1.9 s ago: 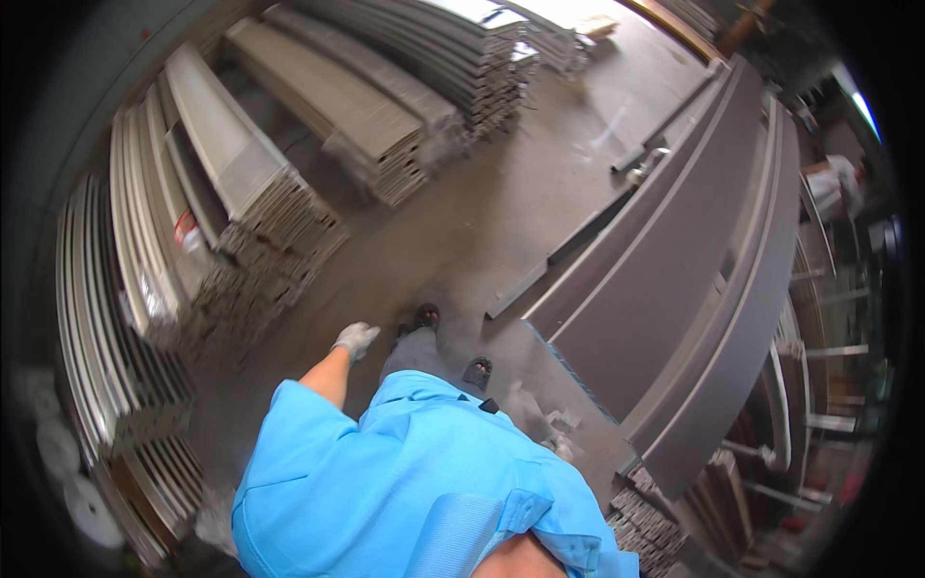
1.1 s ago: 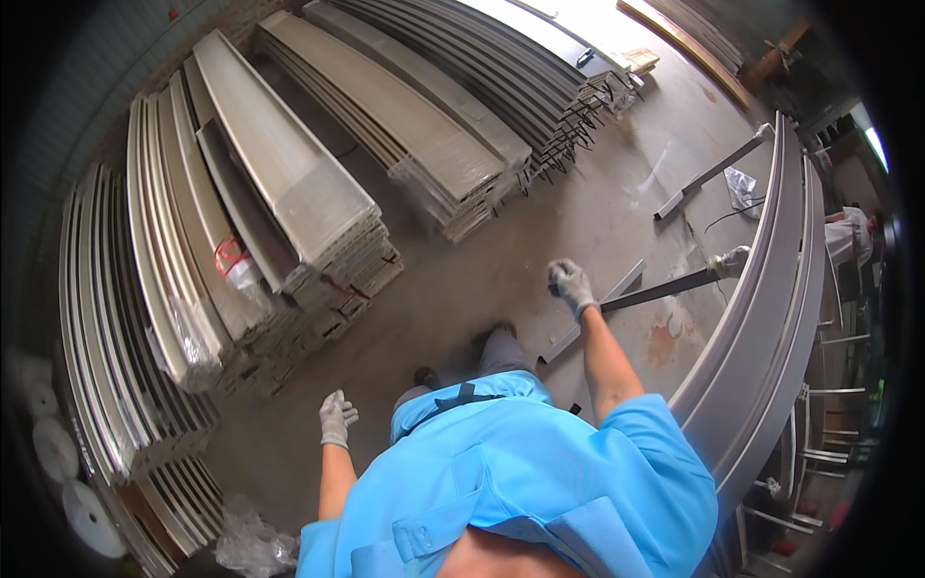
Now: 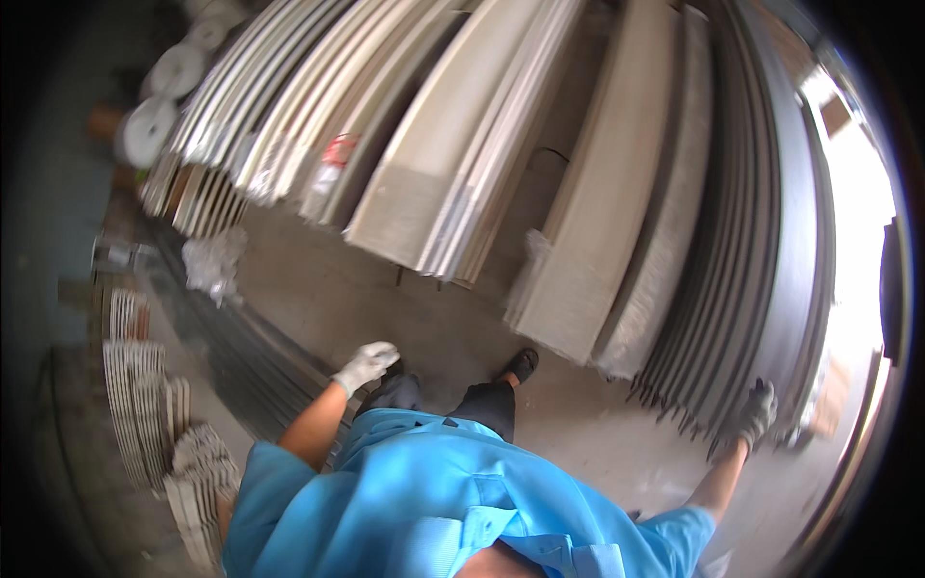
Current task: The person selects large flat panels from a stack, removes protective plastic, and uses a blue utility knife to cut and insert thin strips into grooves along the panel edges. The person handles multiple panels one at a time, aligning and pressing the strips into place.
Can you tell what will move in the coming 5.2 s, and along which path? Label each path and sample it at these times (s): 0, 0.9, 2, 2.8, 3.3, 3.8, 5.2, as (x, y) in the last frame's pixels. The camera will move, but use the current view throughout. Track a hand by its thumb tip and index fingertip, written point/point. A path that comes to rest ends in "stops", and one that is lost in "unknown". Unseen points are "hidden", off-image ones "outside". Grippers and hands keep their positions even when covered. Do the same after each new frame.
blue utility knife: hidden (188, 302) (147, 210) (179, 136) (188, 123) (182, 133) (161, 154)
clear protective plastic wrap: hidden hidden (168, 154) (200, 142) (207, 143) (208, 144) (214, 146)
left hand: (395, 355)/(396, 350) (245, 316)/(253, 309) (174, 220)/(180, 212) (220, 149)/(226, 132) (227, 143)/(234, 135) (223, 147)/(229, 142) (189, 178)/(191, 171)
right hand: (768, 383)/(762, 382) (241, 306)/(243, 297) (171, 216)/(175, 222) (208, 153)/(216, 143) (219, 142)/(226, 131) (210, 158)/(218, 150) (195, 169)/(201, 167)

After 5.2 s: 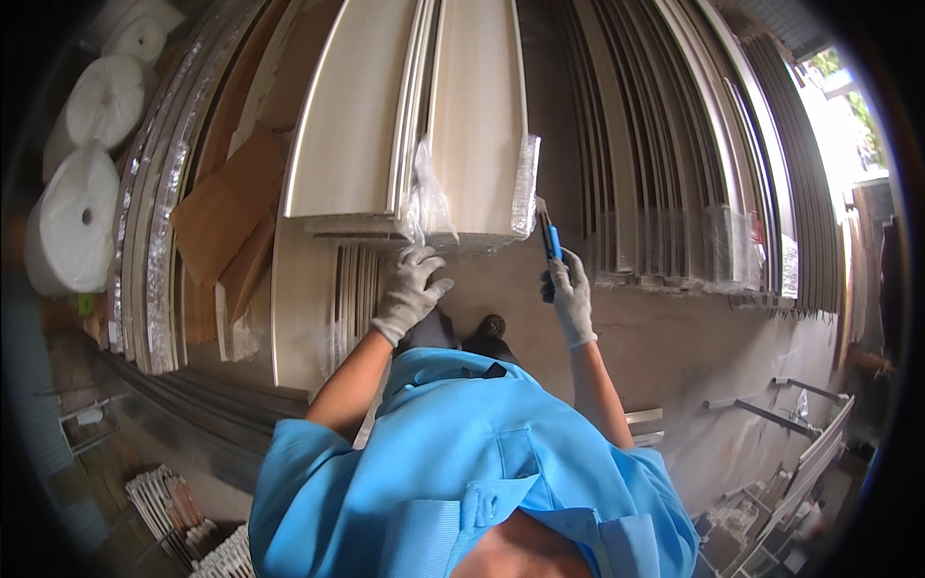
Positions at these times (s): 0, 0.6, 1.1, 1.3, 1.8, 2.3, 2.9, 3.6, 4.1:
blue utility knife: (551, 238) (517, 179) (544, 160) (612, 180) (737, 250) (736, 238) hidden hidden hidden
long cream and dark brown panel: (361, 101) (368, 92) (379, 79) (378, 56) (354, 39) (345, 73) (376, 84) (430, 131) (465, 174)
left hand: (448, 283)/(440, 264) (305, 184)/(292, 175) (303, 200)/(300, 213) (300, 190)/(298, 201) (265, 212)/(256, 218) (274, 221)/(267, 228) (314, 184)/(304, 206) (387, 298)/(378, 315) (426, 248)/(414, 261)
right hand: (554, 261)/(552, 250) (511, 199)/(520, 191) (535, 176)/(557, 164) (599, 190)/(617, 190) (730, 261)/(743, 258) (720, 238)/(729, 236) (396, 170)/(416, 177) (482, 282)/(492, 290) (523, 288)/(525, 304)

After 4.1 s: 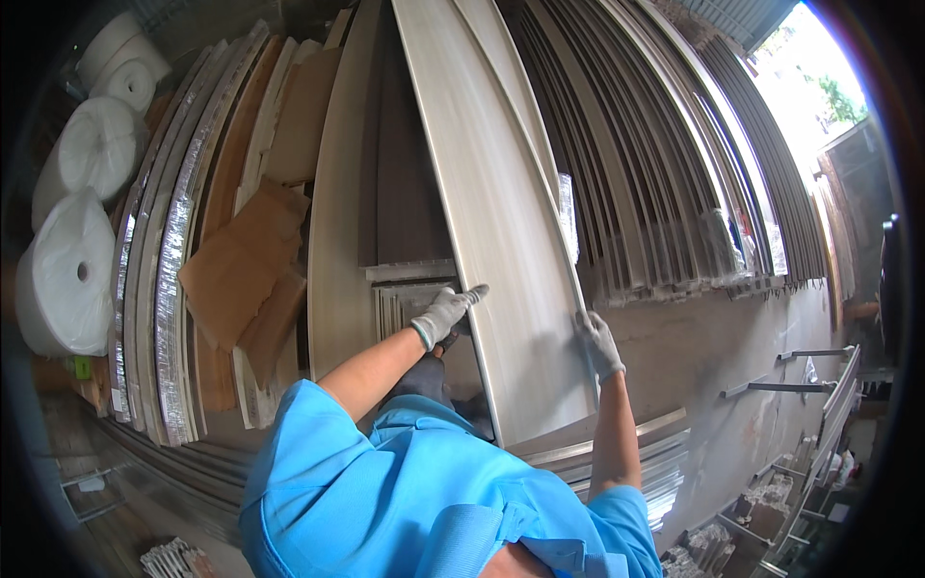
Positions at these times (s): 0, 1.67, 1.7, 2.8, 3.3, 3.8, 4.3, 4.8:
long cream and dark brown panel: (499, 217) (489, 231) (488, 229) (489, 203) (637, 304) (728, 347) (783, 337) (814, 366)
left hand: (486, 288)/(469, 303) (429, 191)/(421, 205) (426, 178)/(420, 193) (437, 161)/(450, 170) (592, 171)/(605, 187) (732, 267)/(721, 262) (789, 290)/(781, 300) (823, 320)/(815, 328)
right hand: (576, 312)/(575, 327) (581, 371)/(579, 385) (581, 380)/(580, 392) (584, 369)/(581, 384) (634, 450)/(642, 464) (704, 460)/(698, 477) (761, 434)/(748, 453) (796, 433)/(786, 451)

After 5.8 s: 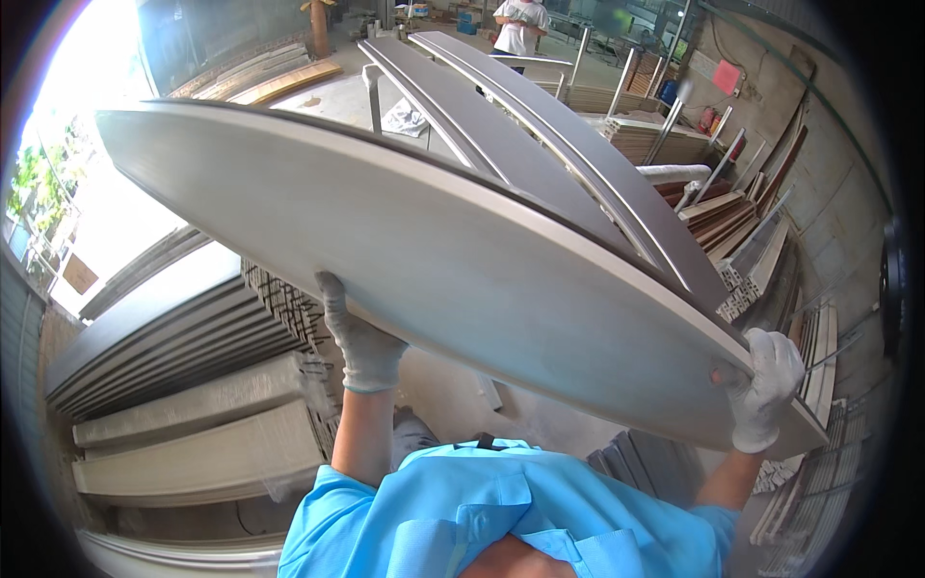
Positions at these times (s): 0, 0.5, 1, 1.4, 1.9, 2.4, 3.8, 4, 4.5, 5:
long cream and dark brown panel: (470, 275) (427, 154) (470, 93) (481, 74) (507, 79) (521, 98) (467, 128) (476, 133) (487, 133) (491, 127)
left hand: (319, 280)/(359, 242) (299, 139)/(342, 126) (376, 72)/(404, 76) (406, 54)/(430, 61) (438, 55)/(460, 68) (458, 71)/(475, 88) (444, 63)/(456, 63) (431, 83)/(445, 79) (437, 89)/(451, 86) (437, 90)/(451, 87)
right hand: (701, 378)/(753, 339) (582, 175)/(652, 142) (561, 79)/(598, 66) (521, 59)/(551, 46) (529, 54)/(549, 46) (532, 67)/(552, 64) (482, 87)/(486, 81) (452, 104)/(464, 97) (511, 108)/(524, 127) (508, 108)/(526, 126)

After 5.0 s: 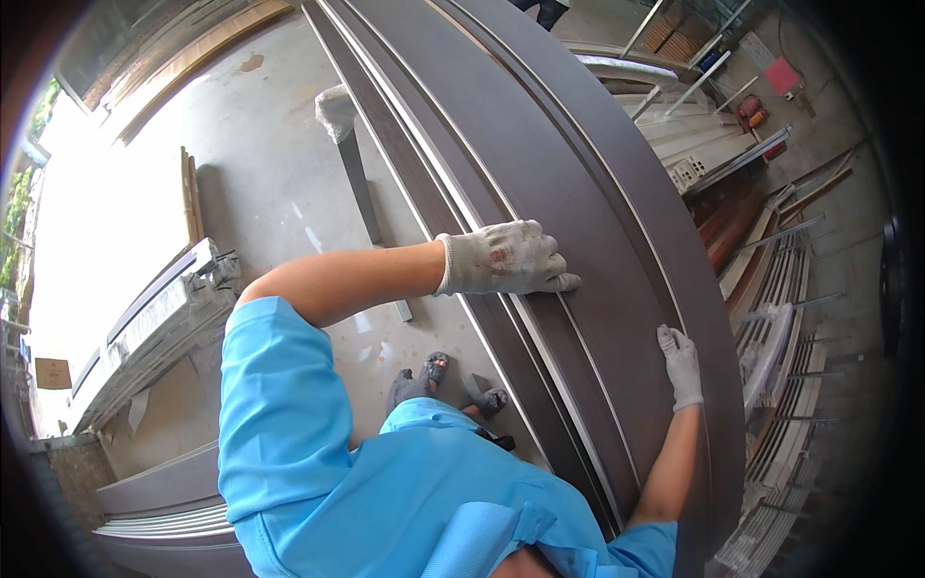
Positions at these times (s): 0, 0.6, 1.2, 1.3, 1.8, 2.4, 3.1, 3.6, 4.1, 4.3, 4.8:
long cream and dark brown panel: (585, 253) (604, 323) (546, 347) (536, 356) (612, 442) (651, 543) (651, 543) hidden hidden hidden hidden
left hand: (536, 268)/(573, 278) (538, 305)/(566, 273) (611, 285)/(600, 264) (600, 273)/(599, 256) (644, 365)/(640, 335) outside outside outside outside outside outside
right hand: (657, 327)/(662, 333) (664, 328)/(667, 332) (631, 335)/(635, 334) (619, 338)/(635, 339) (633, 555)/(645, 554) outside outside outside outside outside outside

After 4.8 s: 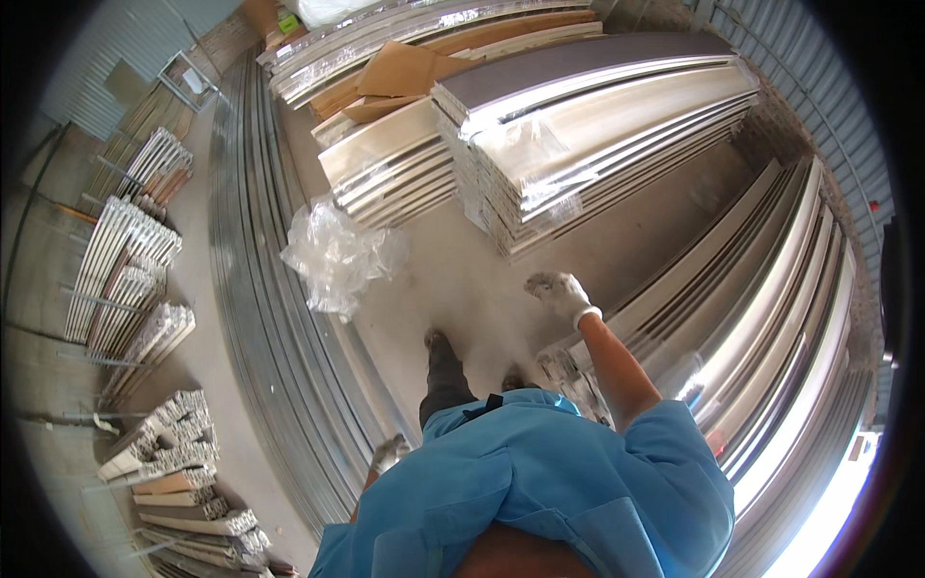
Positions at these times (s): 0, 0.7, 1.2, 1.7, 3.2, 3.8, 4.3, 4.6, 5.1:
long dark brown panel: (578, 62) (578, 62) (546, 81) (567, 74) (534, 159) (519, 175) (492, 183) (497, 176) (503, 168)
left hand: (402, 433)/(407, 438) (393, 142)/(396, 146) (452, 93)/(446, 99) (468, 94)/(452, 106) (481, 162)/(472, 171) (443, 191)/(438, 205) (469, 170)/(468, 190) (423, 200)/(425, 226) (483, 158)/(482, 177)
right hand: (531, 289)/(530, 284) (490, 137)/(485, 143) (493, 122)/(497, 135) (510, 118)/(501, 135) (471, 258)/(471, 272) (504, 222)/(500, 245) (372, 341)/(363, 357) (460, 264)/(450, 284) (416, 263)/(430, 294)

